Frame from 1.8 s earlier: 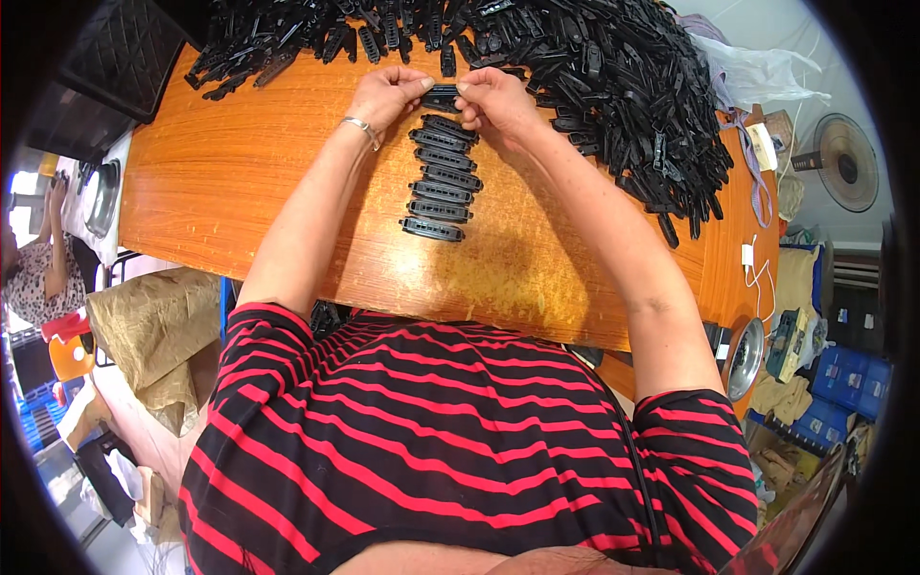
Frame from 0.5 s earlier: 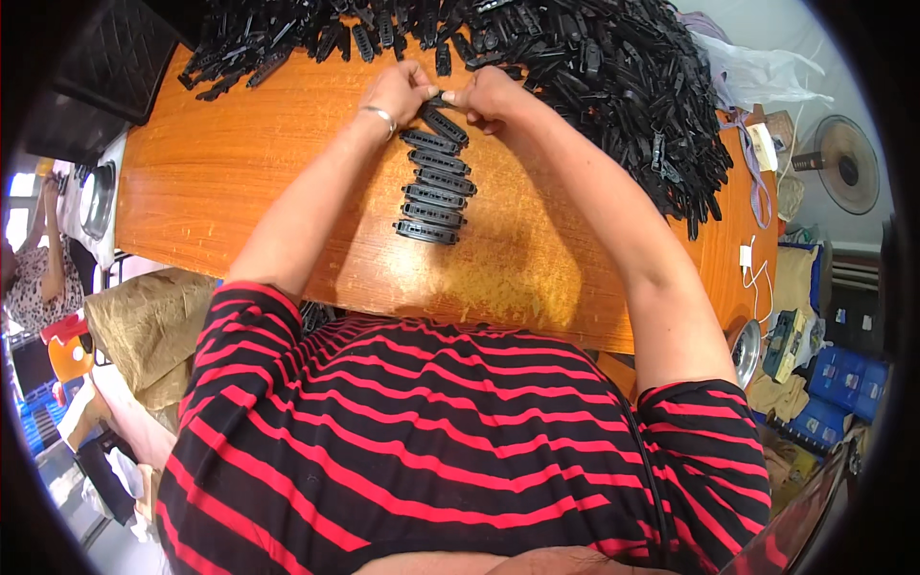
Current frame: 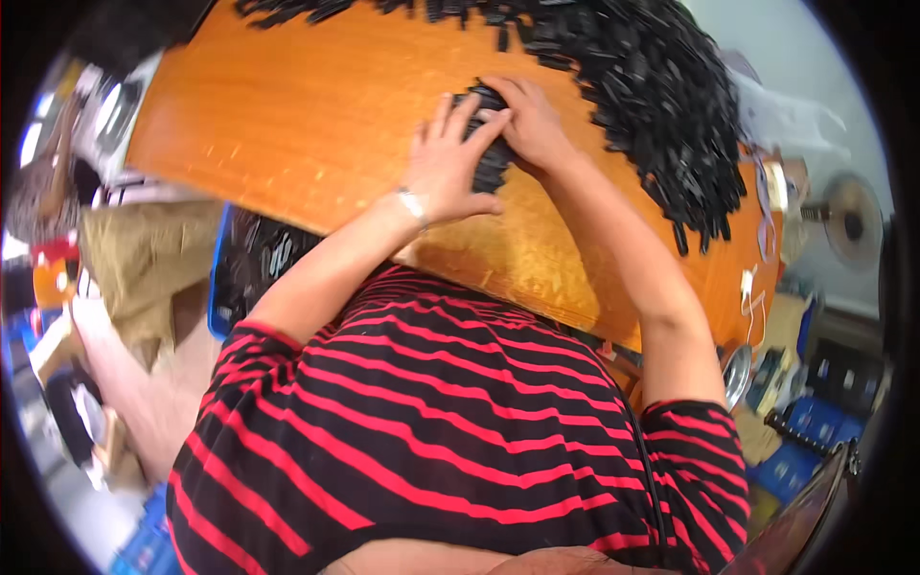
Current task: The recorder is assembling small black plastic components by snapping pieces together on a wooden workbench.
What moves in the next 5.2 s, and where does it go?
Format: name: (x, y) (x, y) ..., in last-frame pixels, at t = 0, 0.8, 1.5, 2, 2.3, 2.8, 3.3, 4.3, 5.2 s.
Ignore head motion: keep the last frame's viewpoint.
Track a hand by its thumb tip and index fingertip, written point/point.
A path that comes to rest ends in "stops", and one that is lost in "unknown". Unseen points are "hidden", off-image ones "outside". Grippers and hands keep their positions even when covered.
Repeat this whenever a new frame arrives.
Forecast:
stack of black plastic clips: (487, 141) (250, 227) hidden hidden hidden hidden hidden hidden hidden
handful of black plastic parts: hidden hidden hidden outside (343, 3) (455, 47) (460, 73) stops
slotted black plastic insert: hidden hidden hidden hidden hidden (416, 116) (421, 118) (455, 127) (459, 153)
black plastic shell: hidden hidden hidden hidden hidden hidden (526, 87) (462, 157) (457, 159)
left hand: (493, 201)/(506, 113) (258, 256)/(231, 212) (262, 137)/(261, 131) outside (341, 0)/outside (417, 69)/(408, 37) (417, 122)/(422, 109) (438, 115)/(435, 111) (442, 137)/(430, 138)
right hand: (486, 109)/(490, 80) (245, 213)/(236, 183) (514, 120)/(516, 111) (519, 126)/(518, 112) (519, 131)/(518, 116) (541, 92)/(540, 82) (526, 93)/(537, 79) (476, 133)/(471, 134) (468, 154)/(483, 159)

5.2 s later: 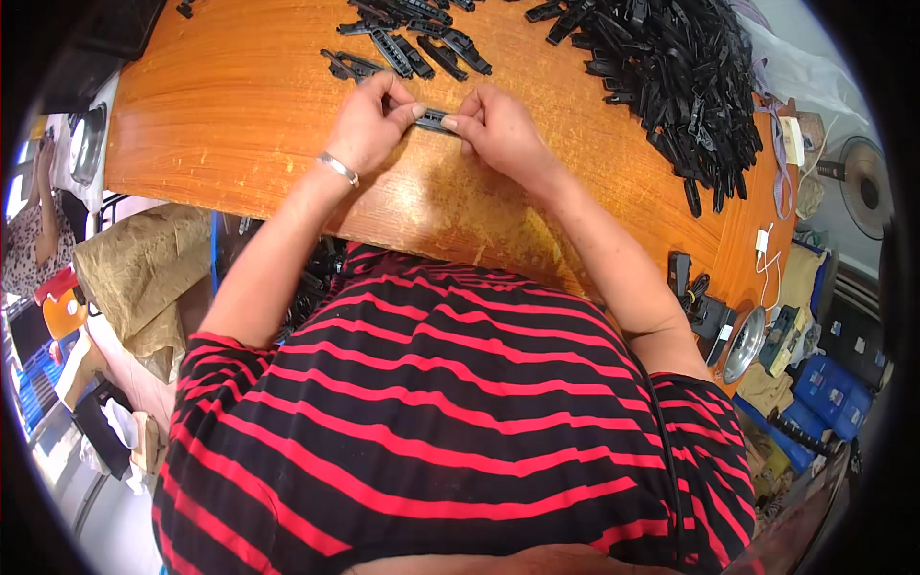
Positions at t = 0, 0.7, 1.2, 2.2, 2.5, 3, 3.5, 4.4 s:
slotted black plastic insert: (436, 121) (417, 153) stops
slotted black plastic insert: hidden (346, 69) (358, 82) (417, 66) (430, 105) (435, 102) (438, 101) (434, 146)
black plastic shell: hidden (558, 30) (503, 87) (438, 105) (433, 108) (437, 105) hidden hidden
black plastic shell: hidden hidden hidden (545, 91) (545, 91) (545, 91) (545, 91) (525, 95)
left hand: (417, 102)/(405, 105) (349, 101)/(350, 90) (355, 88)/(353, 73) (411, 55)/(405, 52) (419, 85)/(414, 82) (422, 90)/(412, 89) (423, 86)/(405, 89) (354, 59)/(358, 35)
right hand: (448, 118)/(465, 121) (558, 46)/(559, 40) (520, 89)/(517, 80) (444, 71)/(451, 70) (451, 92)/(454, 99) (452, 92)/(460, 98) (447, 90)/(465, 96) (537, 87)/(539, 71)

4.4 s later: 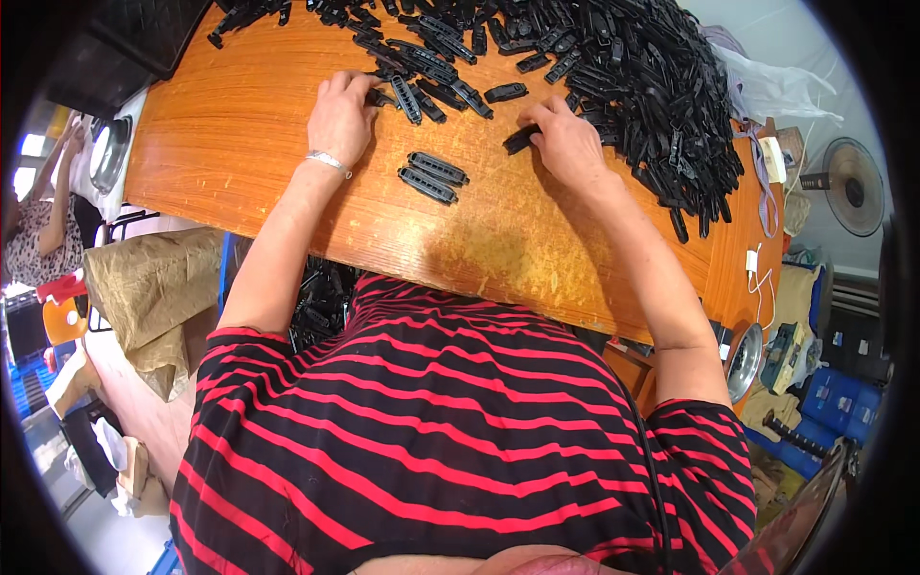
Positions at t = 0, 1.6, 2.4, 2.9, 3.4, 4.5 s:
slotted black plastic insert: (378, 98) (459, 142) (455, 156) (455, 167) stops
black plastic shell: (522, 138) (458, 147) hidden hidden hidden hidden
slotted black plastic insert: hidden hidden (397, 102) (405, 111) (425, 117) (466, 144)
black plastic shell: (505, 92) (505, 92) (505, 92) (501, 94) (470, 139) (466, 149)
left hand: (371, 104)/(376, 82) (447, 133)/(433, 130) (440, 145)/(416, 141) (385, 110)/(385, 98) (402, 127)/(394, 118) (456, 125)/(448, 120)
right hand: (532, 132)/(533, 117) (466, 134)/(474, 140) (464, 152)/(484, 159) (510, 96)/(512, 80) (476, 125)/(477, 131) (480, 144)/(487, 150)

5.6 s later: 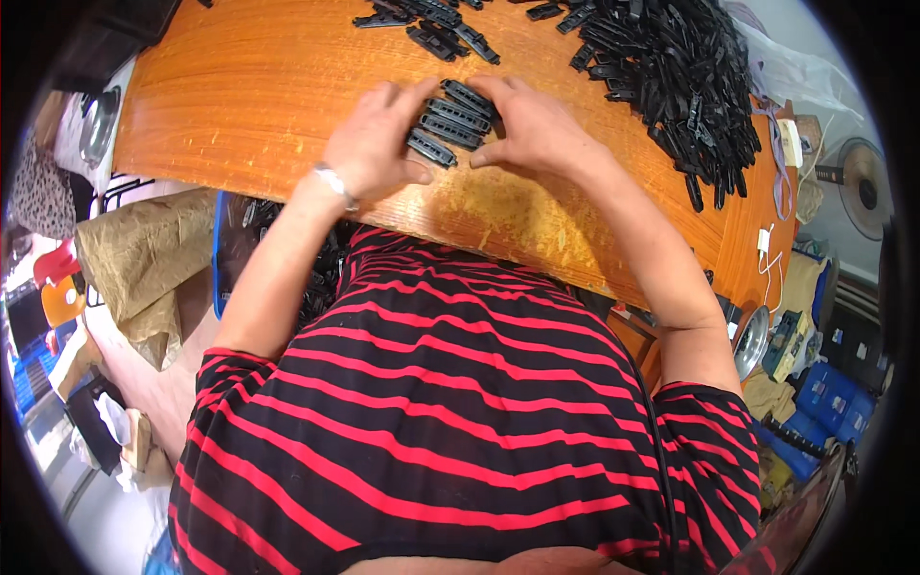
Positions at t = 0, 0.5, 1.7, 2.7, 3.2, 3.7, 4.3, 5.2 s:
slotted black plastic insert: (430, 148) (296, 217) hidden hidden hidden hidden hidden hidden
slotted black plastic insert: (450, 131) (287, 214) hidden hidden hidden hidden hidden hidden
slotted black plastic insert: (459, 115) (311, 174) hidden hidden hidden hidden hidden hidden
slotted black plastic insert: (469, 98) (314, 155) hidden hidden hidden hidden hidden hidden
left hand: (424, 161)/(433, 77) (307, 223)/(287, 153) (344, 216)/(312, 195) (345, 220)/(338, 193) (339, 235)/(329, 210) (321, 184)/(288, 159) (356, 152)/(347, 131) (375, 188)/(372, 168)
right hand: (477, 149)/(480, 83) (343, 197)/(324, 138) (463, 208)/(457, 193) (542, 273)/(539, 254) (574, 276)/(575, 262) (555, 275)/(554, 262) (564, 205)/(566, 185) (565, 223)/(565, 196)

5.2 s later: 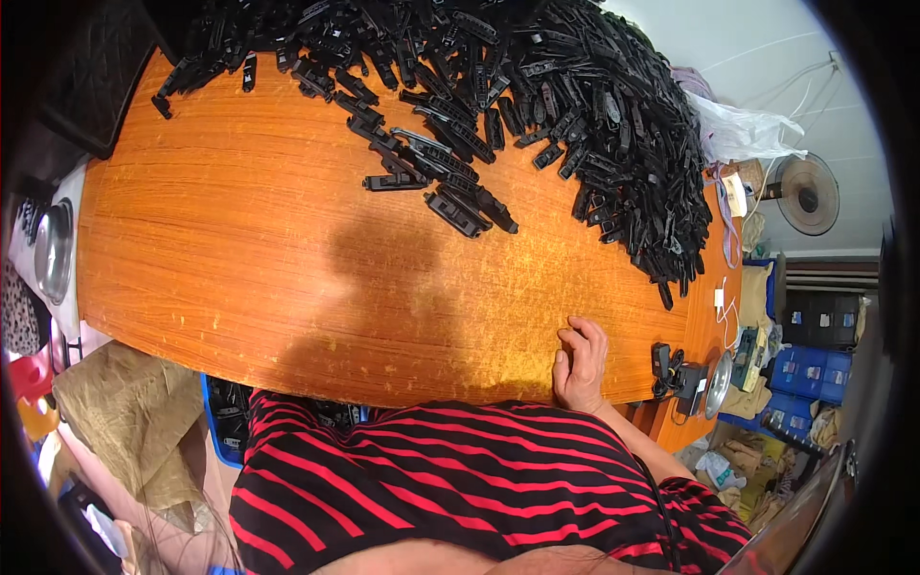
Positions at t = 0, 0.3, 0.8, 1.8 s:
left hand: (357, 315)/(350, 293) (359, 340)/(352, 318) (355, 362)/(355, 338) (430, 386)/(433, 375)
right hand: (564, 351)/(565, 331) (563, 353)/(563, 333) (553, 348)/(554, 327) (807, 384)/(808, 353)

